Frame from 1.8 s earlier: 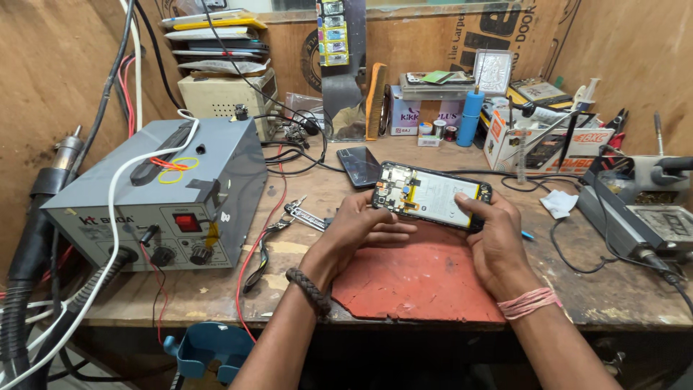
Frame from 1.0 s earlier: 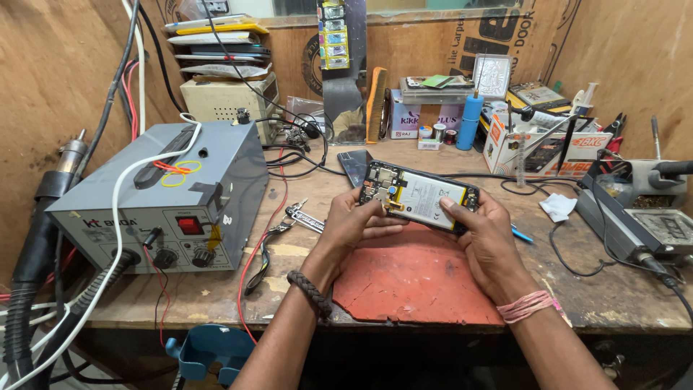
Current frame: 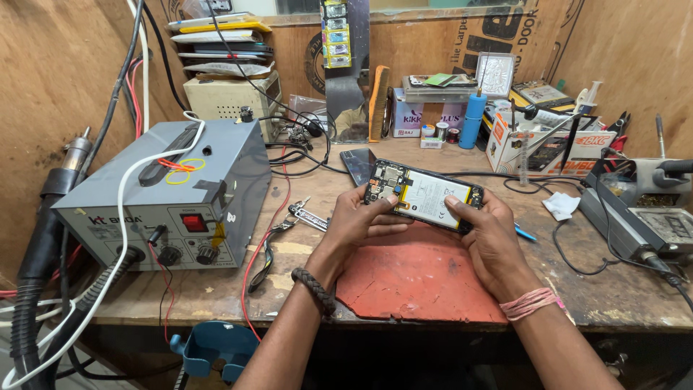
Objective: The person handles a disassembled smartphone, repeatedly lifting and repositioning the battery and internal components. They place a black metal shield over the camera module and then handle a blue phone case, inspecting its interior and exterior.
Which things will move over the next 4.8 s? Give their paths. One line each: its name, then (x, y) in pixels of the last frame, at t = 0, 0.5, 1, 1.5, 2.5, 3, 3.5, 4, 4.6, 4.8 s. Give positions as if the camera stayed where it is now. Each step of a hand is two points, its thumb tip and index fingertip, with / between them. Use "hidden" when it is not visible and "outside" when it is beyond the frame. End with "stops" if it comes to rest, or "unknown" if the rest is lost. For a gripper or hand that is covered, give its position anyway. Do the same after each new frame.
opened smartphone with exposed battery: (423, 197) (424, 196) (423, 197) (421, 218) (422, 222) (425, 221) (422, 221) (430, 206) (423, 203) (423, 204)
left hand: (393, 198)/(397, 194) (394, 196)/(397, 194) (397, 200)/(397, 196) (394, 197)/(394, 195) (342, 187)/(345, 212) (411, 207)/(399, 195) (392, 206)/(402, 194) (395, 229)/(387, 181) (390, 203)/(396, 198) (391, 204)/(397, 198)
right hand: (451, 199)/(452, 189) (451, 199)/(453, 190) (449, 198)/(450, 192) (446, 213)/(456, 190) (428, 219)/(447, 198) (435, 205)/(445, 198) (432, 209)/(447, 198) (447, 196)/(460, 192) stops

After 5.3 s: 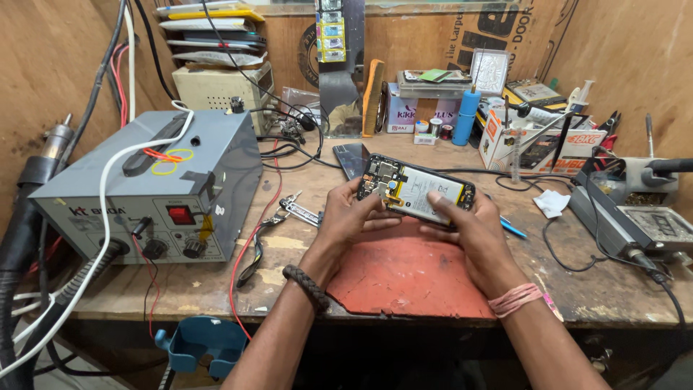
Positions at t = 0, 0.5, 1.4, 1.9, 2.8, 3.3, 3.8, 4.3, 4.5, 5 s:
opened smartphone with exposed battery: (416, 191) (414, 191) (413, 196) (408, 221) (406, 244) stops
black camera shield plate: (329, 210) (329, 210) (329, 210) (329, 210) (342, 219) (345, 207) (365, 212) (362, 210) (363, 214) (361, 226)
left hand: (381, 196)/(386, 187) (377, 200)/(384, 190) (369, 178)/(378, 179) (314, 166)/(320, 178) (352, 230)/(344, 213) (348, 196)/(345, 193) (356, 196)/(358, 187) (346, 198)/(352, 190) (344, 204)/(355, 196) (351, 208)/(352, 207)
right hand: (435, 198)/(438, 191) (432, 197)/(435, 189) (405, 229)/(439, 166) (402, 247)/(412, 204) (396, 269)/(404, 225) (395, 267)/(402, 224) (399, 268)/(386, 240) (396, 260)/(386, 231) (397, 257)/(382, 236) (398, 256)/(395, 234)

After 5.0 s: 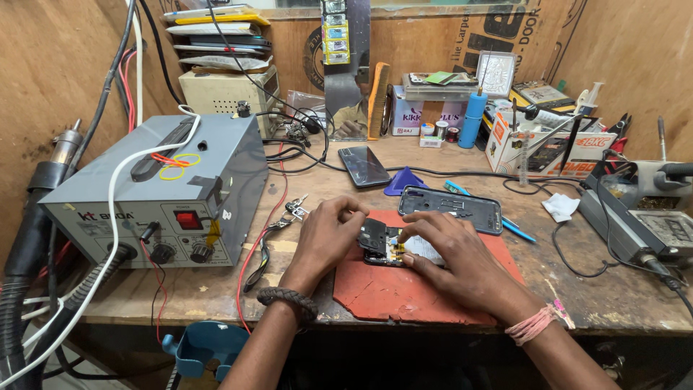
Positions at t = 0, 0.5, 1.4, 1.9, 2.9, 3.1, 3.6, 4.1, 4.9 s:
opened smartphone with exposed battery: (415, 248) (416, 249) (416, 250) (417, 249) (415, 251) (416, 250) (420, 247) (423, 232) (434, 214)
black camera shield plate: (372, 235) (378, 241) (382, 246) (381, 245) (381, 248) (379, 247) (383, 240) (385, 223) (403, 203)
left hand: (359, 214)/(360, 212) (369, 228)/(365, 222) (382, 236)/(368, 226) (369, 222)/(369, 214) (390, 255)/(383, 237) (378, 263)/(382, 240) (383, 261)/(385, 220) (386, 250)/(384, 198) (385, 222)/(396, 222)
right hand: (407, 263)/(404, 240) (403, 266)/(409, 251) (405, 254)/(412, 245) (405, 256)/(411, 246) (407, 260)/(410, 234) (414, 270)/(413, 225) (416, 274)/(411, 217) (400, 216)/(422, 215) (413, 207)/(444, 200)

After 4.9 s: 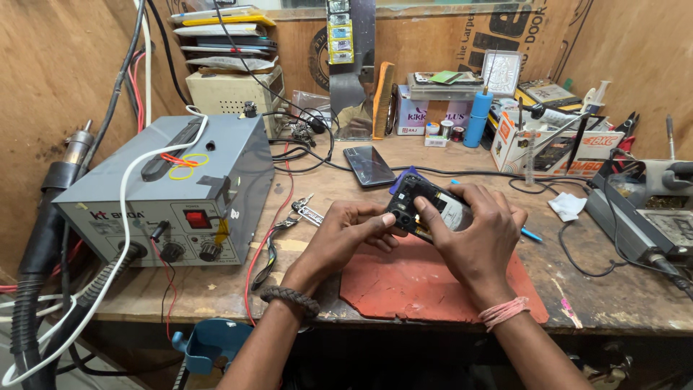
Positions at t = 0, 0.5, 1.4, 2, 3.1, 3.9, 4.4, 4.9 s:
opened smartphone with exposed battery: (439, 211) (435, 216) (431, 219) (430, 217) (425, 227) (420, 232) stops
black camera shield plate: (407, 200) (401, 207) (397, 211) (397, 209) (389, 220) (383, 230) stops
left hand: (390, 219)/(400, 220) (395, 228)/(395, 228) (399, 241)/(394, 217) (387, 229)/(396, 214) (383, 213)/(389, 210) (387, 218)/(392, 207) stops
right hand: (418, 205)/(448, 197) (405, 213)/(436, 201) (401, 218)/(430, 203) (400, 231)/(426, 199) (401, 249)/(413, 199) (395, 256)/(406, 202) stops

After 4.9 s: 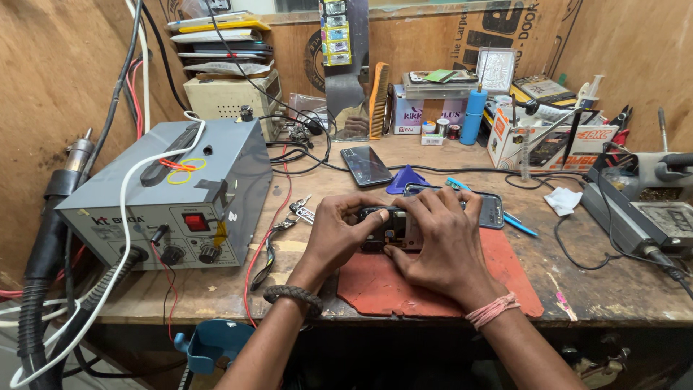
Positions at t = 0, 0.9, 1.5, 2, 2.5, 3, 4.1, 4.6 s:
opened smartphone with exposed battery: (413, 231) (412, 228) (412, 226) (412, 226) (406, 222) (413, 215) (415, 215) (409, 218)
black camera shield plate: (376, 230) (374, 226) (375, 224) (377, 224) (371, 213) (379, 203) (381, 202) (374, 210)
left hand: (384, 215)/(385, 206) (342, 187)/(342, 204) (342, 197)/(338, 216) (367, 202)/(363, 202) (368, 198)/(371, 199) (353, 197)/(374, 220) (363, 209)/(365, 235) (361, 193)/(370, 212)
right hand: (389, 254)/(397, 202) (388, 252)/(393, 198) (391, 253)/(395, 191) (392, 253)/(396, 194) (393, 253)/(396, 190) (403, 239)/(408, 169) (407, 237)/(397, 184) (401, 242)/(388, 186)

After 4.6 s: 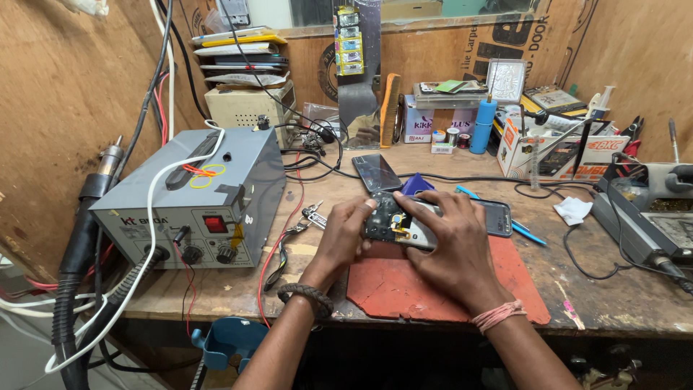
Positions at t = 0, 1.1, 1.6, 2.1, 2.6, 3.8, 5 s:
opened smartphone with exposed battery: (417, 224) (418, 222) (418, 224) (416, 223) (418, 224) (420, 242) (422, 247)
black camera shield plate: (382, 217) (383, 216) (382, 218) (381, 218) (382, 217) (384, 238) (382, 243)
dark blue phone back case: (469, 213) (469, 213) (469, 213) (469, 213) (469, 213) (469, 213) (454, 212)
left hand: (370, 200)/(379, 219) (361, 213)/(372, 218) (357, 212)/(371, 210) (369, 207)/(378, 209) (381, 208)/(389, 204) (383, 217)/(382, 206) (389, 270)/(391, 212)
right hand: (409, 247)/(396, 194) (411, 245)/(398, 191) (409, 247)/(397, 192) (408, 248)/(397, 192) (411, 248)/(398, 194) (403, 272)/(414, 224) (489, 214)/(503, 192)

